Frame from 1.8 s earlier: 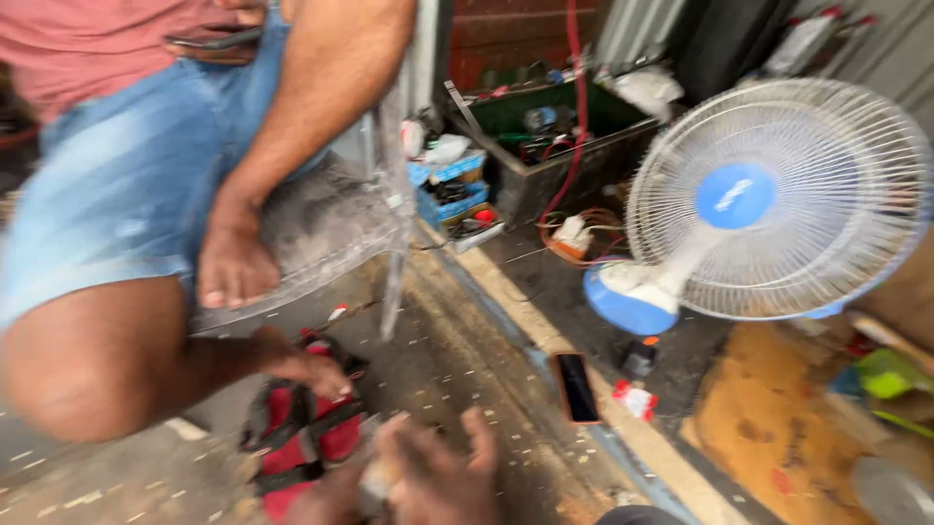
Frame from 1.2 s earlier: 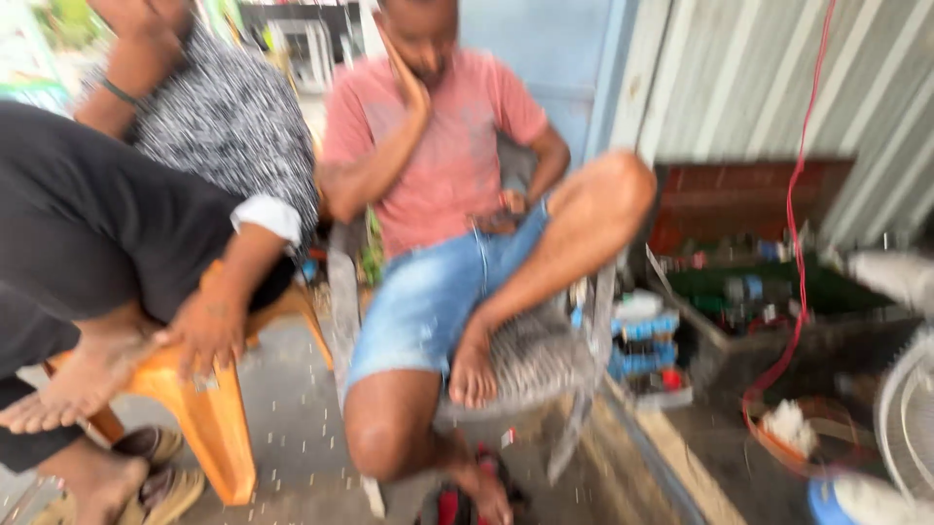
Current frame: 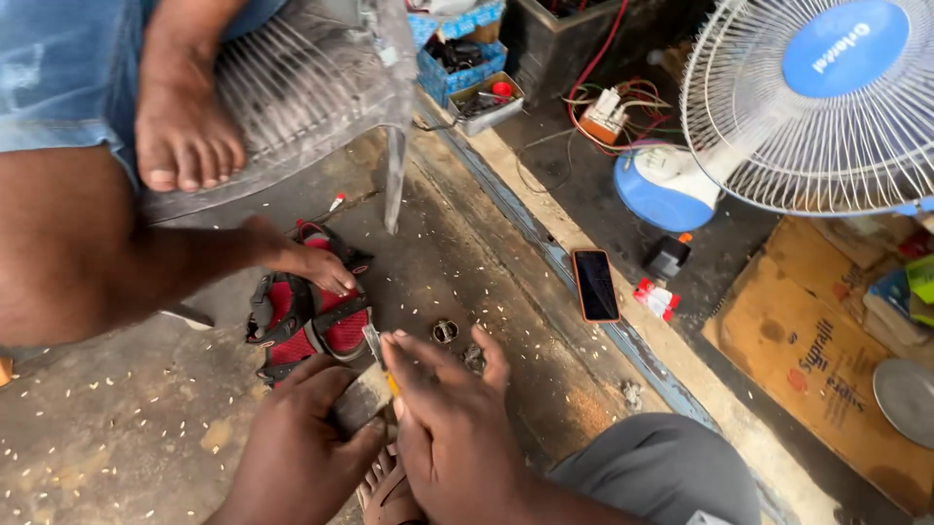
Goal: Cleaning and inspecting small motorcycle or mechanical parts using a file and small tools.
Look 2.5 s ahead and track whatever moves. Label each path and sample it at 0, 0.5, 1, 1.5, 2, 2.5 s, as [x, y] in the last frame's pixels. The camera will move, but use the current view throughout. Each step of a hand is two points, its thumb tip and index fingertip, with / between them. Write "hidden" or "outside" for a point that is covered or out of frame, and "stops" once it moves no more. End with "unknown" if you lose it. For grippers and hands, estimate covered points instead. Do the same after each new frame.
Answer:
flat file with orange handle: [391, 382] [370, 378] [353, 345] [380, 350] [407, 354] [368, 406]
curved metal brake shoe: [363, 398] [350, 393] [338, 388] [338, 402] [312, 355] [325, 367]
left hand: [375, 423]/[357, 386] [366, 414]/[361, 359] [360, 416]/[351, 352] [360, 428]/[356, 357] [340, 379]/[323, 366] [344, 379]/[355, 362]
right hand: [405, 402]/[392, 333] [397, 414]/[381, 344] [394, 409]/[384, 328] [395, 397]/[386, 324] [408, 361]/[405, 298] [360, 433]/[375, 321]

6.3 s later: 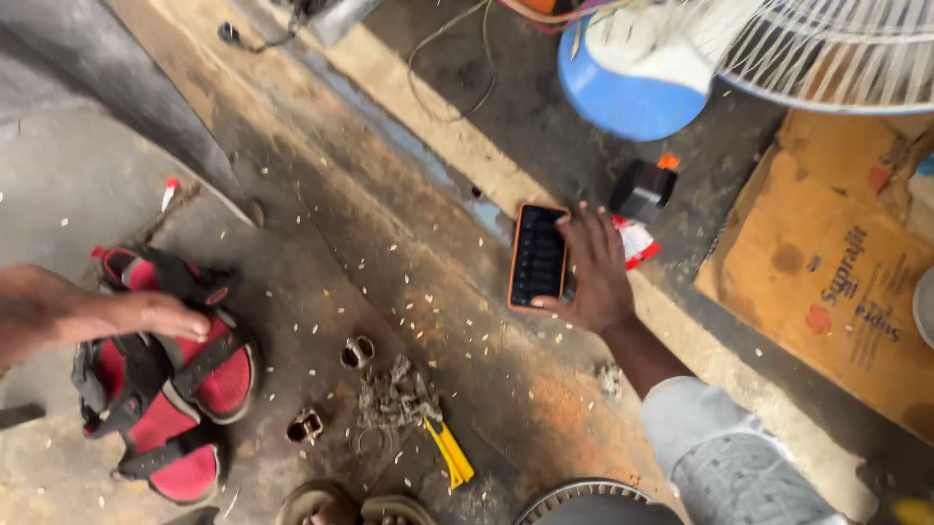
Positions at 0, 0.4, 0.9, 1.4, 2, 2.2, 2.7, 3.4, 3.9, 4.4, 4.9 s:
curved metal brake shoe: hidden hidden hidden hidden hidden hidden [151, 414] [218, 482] [218, 495] outside outside
left hand: outside/[36, 325] [61, 297]/[157, 326] outside/[147, 333] [15, 285]/[161, 322] [39, 294]/[162, 324] [49, 290]/[171, 317] [20, 356]/[116, 365] [236, 520]/outside outside/[230, 500] outside/[225, 484] outside
right hand: [531, 306]/[566, 219] [525, 296]/[570, 212] [529, 293]/[572, 208] [534, 282]/[576, 211] [534, 280]/[571, 227] [540, 275]/[576, 235] outside/[257, 426] outside outside/[268, 458] outside outside/[203, 506]

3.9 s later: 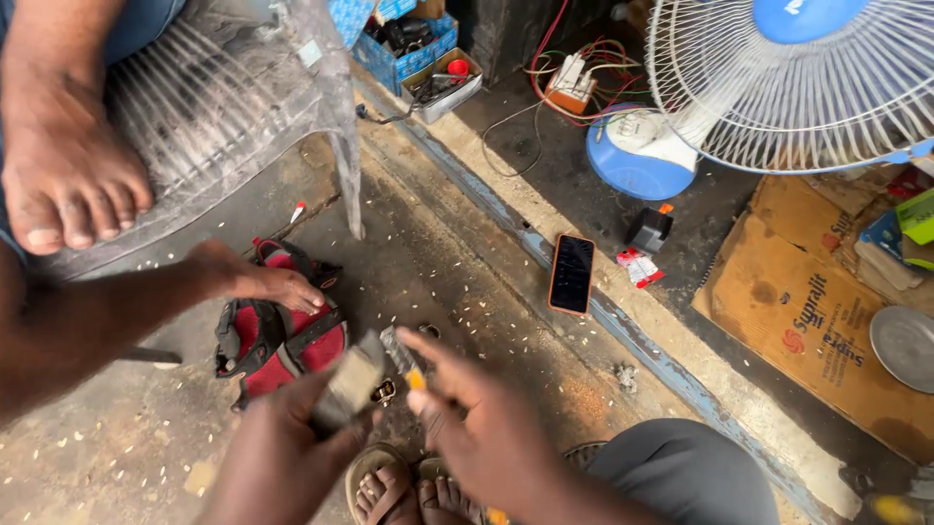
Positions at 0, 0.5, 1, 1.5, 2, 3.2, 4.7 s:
flat file with orange handle: [417, 385] [427, 380] [409, 392] [407, 395] [404, 402] [389, 422] [396, 419]
curved metal brake shoe: [350, 384] [382, 383] [379, 381] [374, 383] [379, 396] [371, 403] [373, 393]
left hand: [365, 421]/[352, 394] [380, 428]/[376, 351] [383, 427]/[376, 377] [373, 433]/[365, 347] [379, 438]/[372, 367] [381, 438]/[377, 370] [381, 453]/[375, 361]
right hand: [414, 402]/[404, 337] [430, 390]/[419, 327] [407, 387]/[392, 327] [400, 420]/[386, 359] [414, 404]/[393, 341] [398, 431]/[383, 367] [404, 433]/[383, 375]

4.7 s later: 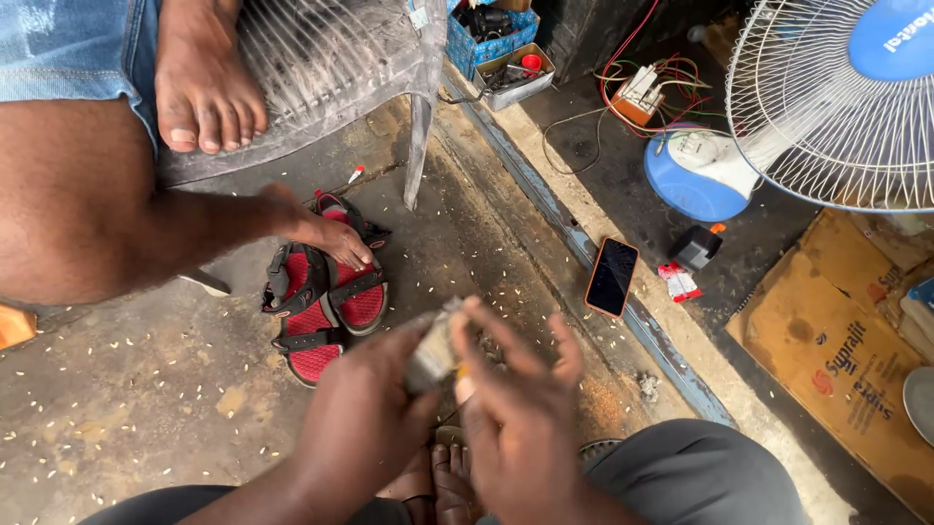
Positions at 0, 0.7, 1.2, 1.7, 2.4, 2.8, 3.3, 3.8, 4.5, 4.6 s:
flat file with orange handle: [463, 373] [479, 367] [477, 362] [482, 362] [461, 372] [480, 364] [477, 367] [471, 372] [474, 368] [468, 375]
curved metal brake shoe: [435, 350] [448, 360] [446, 355] [451, 364] [438, 345] [448, 356] [448, 350] [439, 337] stops
left hand: [435, 407]/[441, 320] [439, 406]/[439, 332] [438, 398]/[435, 326] [437, 407]/[435, 342] [436, 391]/[434, 322] [440, 402]/[435, 334] [444, 391]/[433, 347] [438, 385]/[430, 311] stops
right hand: [467, 389]/[457, 330] [481, 362]/[476, 304] [476, 355]/[472, 301] [479, 356]/[473, 303] [465, 383]/[459, 324] [479, 356]/[473, 300] [476, 357]/[472, 301] [472, 369]/[467, 314] [475, 367]/[465, 310] [473, 387]/[465, 326]

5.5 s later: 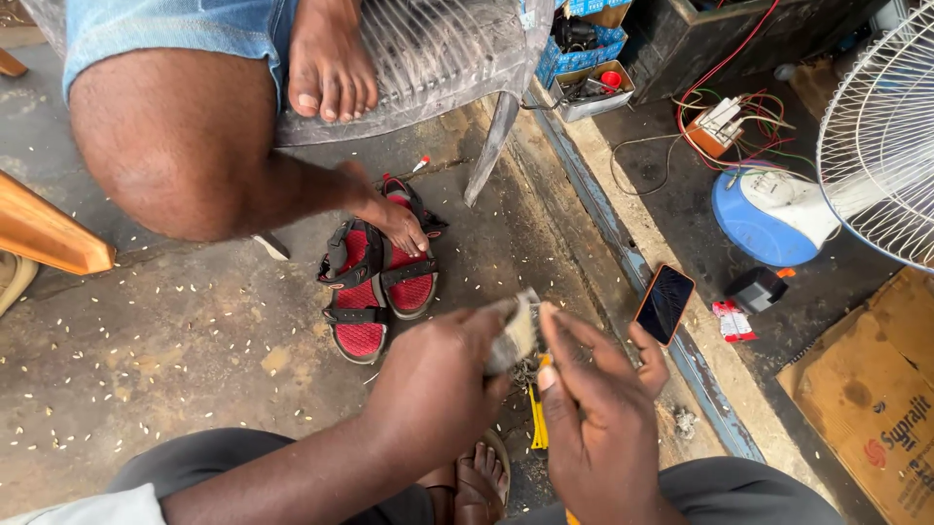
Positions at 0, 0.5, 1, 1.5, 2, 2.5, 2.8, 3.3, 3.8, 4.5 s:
curved metal brake shoe: [514, 335] [513, 366] [506, 373] [508, 371] [507, 361] [511, 365] [517, 368] [519, 372] [517, 370] [522, 381]
left hand: [498, 371]/[503, 295] [503, 384]/[503, 345] [500, 384]/[493, 363] [502, 388]/[491, 368] [497, 384]/[489, 357] [501, 381]/[491, 356] [503, 395]/[494, 366] [499, 405]/[493, 377] [502, 405]/[493, 377] [506, 411]/[503, 375]

